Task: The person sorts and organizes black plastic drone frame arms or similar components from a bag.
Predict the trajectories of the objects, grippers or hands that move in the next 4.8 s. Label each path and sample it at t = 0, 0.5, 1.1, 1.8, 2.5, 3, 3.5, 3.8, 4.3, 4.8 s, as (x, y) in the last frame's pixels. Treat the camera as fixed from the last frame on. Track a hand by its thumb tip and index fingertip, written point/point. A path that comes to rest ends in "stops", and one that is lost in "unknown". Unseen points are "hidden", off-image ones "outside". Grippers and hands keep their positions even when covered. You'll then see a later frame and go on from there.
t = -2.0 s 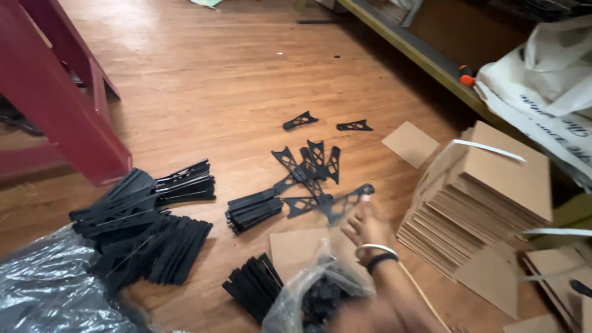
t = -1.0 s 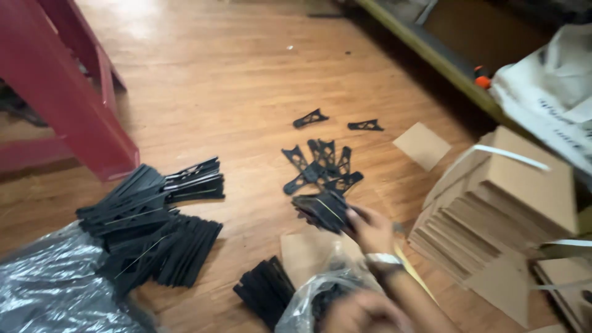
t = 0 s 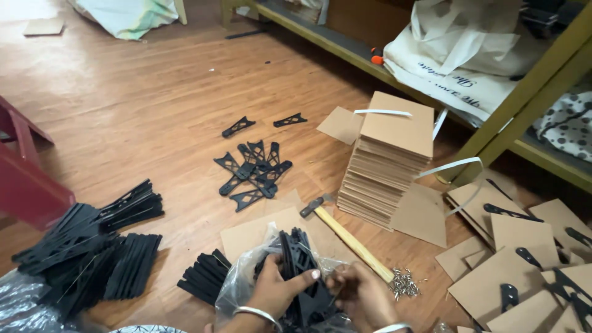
bundle of black plastic arms: (303, 275) (290, 278) (277, 281) (264, 283) (241, 231) (187, 263) (183, 275) stops
clear plastic bag of small black parts: (268, 287) (268, 287) (268, 287) (284, 305) (287, 296) stops
black plastic lattice arm: hidden hidden hidden hidden hidden hidden (227, 230) (280, 293) (294, 299) (291, 305)
left hand: (314, 270)/(291, 259) (281, 263)/(285, 249) outside/(291, 298) (268, 302)/(251, 265) (243, 242)/(242, 213) (214, 271)/(212, 240) (228, 247)/(232, 242) (289, 276)/(281, 278) (301, 295)/(301, 295) (298, 280)/(301, 281)
right hand: (343, 270)/(338, 276) (331, 272)/(332, 297) (418, 241)/(412, 232) (324, 300)/(333, 276) (335, 310)/(341, 291) (285, 283)/(279, 269) (313, 258)/(311, 255) (353, 265)/(346, 257) (313, 275)/(306, 261) (310, 277)/(303, 267)

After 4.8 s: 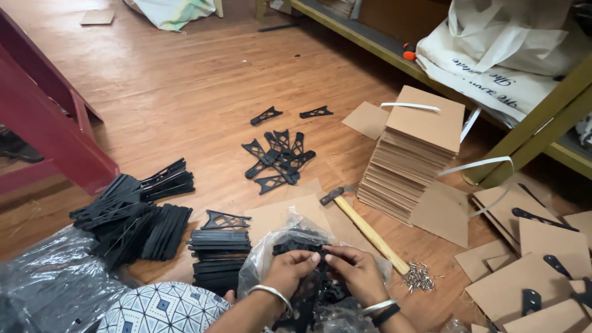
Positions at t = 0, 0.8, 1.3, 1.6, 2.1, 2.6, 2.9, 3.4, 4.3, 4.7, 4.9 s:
black plastic lattice arm: (310, 285) (292, 313) (280, 320) (279, 322) (291, 315) (307, 302) (327, 196) (311, 188) stops
black plastic lattice arm: (226, 220) (226, 220) (226, 220) (226, 220) (226, 220) (226, 220) (204, 223) (242, 215) (319, 286) (315, 284) (311, 292)
left hand: (318, 260)/(321, 261) (306, 296)/(307, 282) (300, 293)/(296, 287) (301, 294)/(297, 288) (301, 274)/(300, 271) (301, 260)/(299, 266) (236, 212)/(239, 207) (240, 217)/(242, 213) (329, 273)/(332, 265) (325, 268)/(325, 265) (325, 270)/(326, 265)
right hand: (330, 258)/(323, 249) (317, 280)/(312, 273) (307, 281)/(305, 281) (304, 280)/(308, 285) (306, 280)/(309, 289) (312, 275)/(315, 283) (342, 209)/(339, 209) (303, 261)/(300, 249) (343, 256)/(334, 247) (334, 258)/(326, 250) (330, 263)/(325, 256)

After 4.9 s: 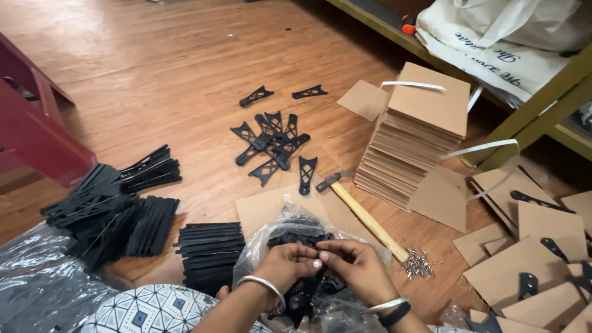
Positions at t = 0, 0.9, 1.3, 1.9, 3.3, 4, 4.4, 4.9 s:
black plastic lattice arm: (305, 289) (304, 282) (304, 283) (249, 147) stops
black plastic lattice arm: hidden hidden hidden hidden (320, 272) (313, 293) (318, 289) (321, 291)
left hand: (319, 263)/(320, 257) (313, 258)/(312, 257) (308, 252)/(305, 250) (215, 210)/(217, 206) (327, 265)/(325, 253) (327, 271)/(334, 268) (328, 267)/(329, 261) (330, 266)/(330, 264)
right hand: (324, 256)/(319, 248) (319, 253)/(318, 253) (315, 255)/(321, 263) (301, 249)/(303, 241) (353, 244)/(350, 234) (354, 246)/(354, 242) (338, 250)/(327, 245) (335, 252)/(324, 249)

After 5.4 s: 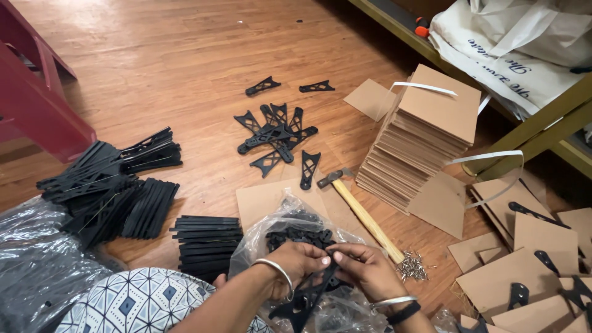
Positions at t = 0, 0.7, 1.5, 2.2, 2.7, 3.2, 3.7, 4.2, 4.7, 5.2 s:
black plastic lattice arm: (310, 294) (315, 288) (281, 140) (281, 140) (281, 140) (281, 140) (281, 140) (281, 140) (281, 140) hidden
black plastic lattice arm: hidden hidden hidden hidden (303, 269) (315, 271) (308, 280) (305, 285) (310, 281) (275, 137)
black plastic lattice arm: hidden hidden hidden hidden (220, 210) (220, 210) (220, 210) (220, 210) (220, 210) (209, 197)
left hand: (329, 259)/(330, 262) (322, 259)/(317, 262) (232, 205)/(230, 203) (233, 205)/(226, 200) (321, 278)/(314, 273) (325, 279)/(310, 275) (322, 264)/(321, 267) (317, 259)/(312, 258) (310, 248)/(309, 251) (229, 194)/(224, 185)
right hand: (339, 255)/(329, 249) (327, 253)/(326, 254) (313, 194)/(311, 199) (308, 250)/(316, 242) (353, 252)/(352, 237) (333, 254)/(326, 245) (328, 257)/(323, 251) (324, 253)/(325, 247) (318, 252)/(323, 259) (298, 217)/(295, 217)

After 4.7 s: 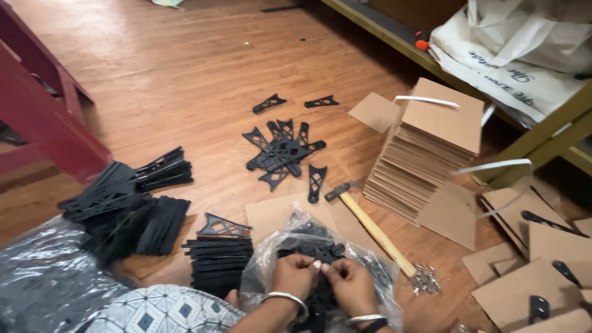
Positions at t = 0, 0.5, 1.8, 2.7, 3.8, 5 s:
black plastic lattice arm: (319, 296) (280, 152) stops
black plastic lattice arm: (224, 227) (217, 212) (317, 286) (307, 298) (312, 299) (313, 308)
left hand: (318, 261)/(317, 264) (236, 208)/(231, 200) (324, 277)/(326, 274) (323, 274)/(318, 274) (326, 269)/(319, 268) (328, 275)/(321, 279)
right hand: (326, 265)/(331, 272) (305, 230)/(302, 230) (336, 264)/(330, 254) (329, 270)/(322, 262) (322, 279)/(317, 276) (330, 265)/(336, 269)

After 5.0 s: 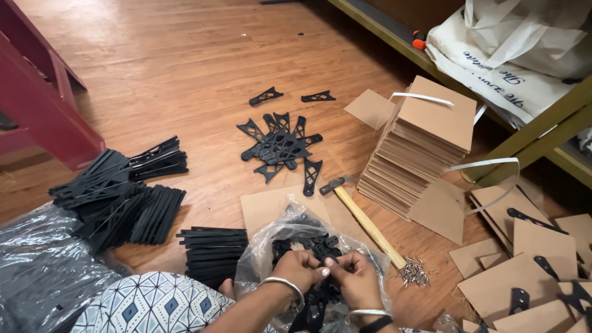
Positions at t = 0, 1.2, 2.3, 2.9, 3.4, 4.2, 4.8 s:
black plastic lattice arm: (314, 303) (312, 287) (316, 290) (320, 297) (317, 296) (323, 283) (280, 171)
left hand: (328, 272)/(321, 275) (324, 259)/(328, 261) (332, 259)/(325, 259) (329, 258)/(330, 264) (332, 280)/(314, 278) (326, 249)/(311, 243) (252, 215)/(249, 210)
right hand: (329, 261)/(335, 265) (355, 246)/(346, 245) (341, 250)/(335, 253) (340, 257)/(333, 260) (324, 277)/(320, 271) (315, 287)/(316, 284) (330, 237)/(331, 231)

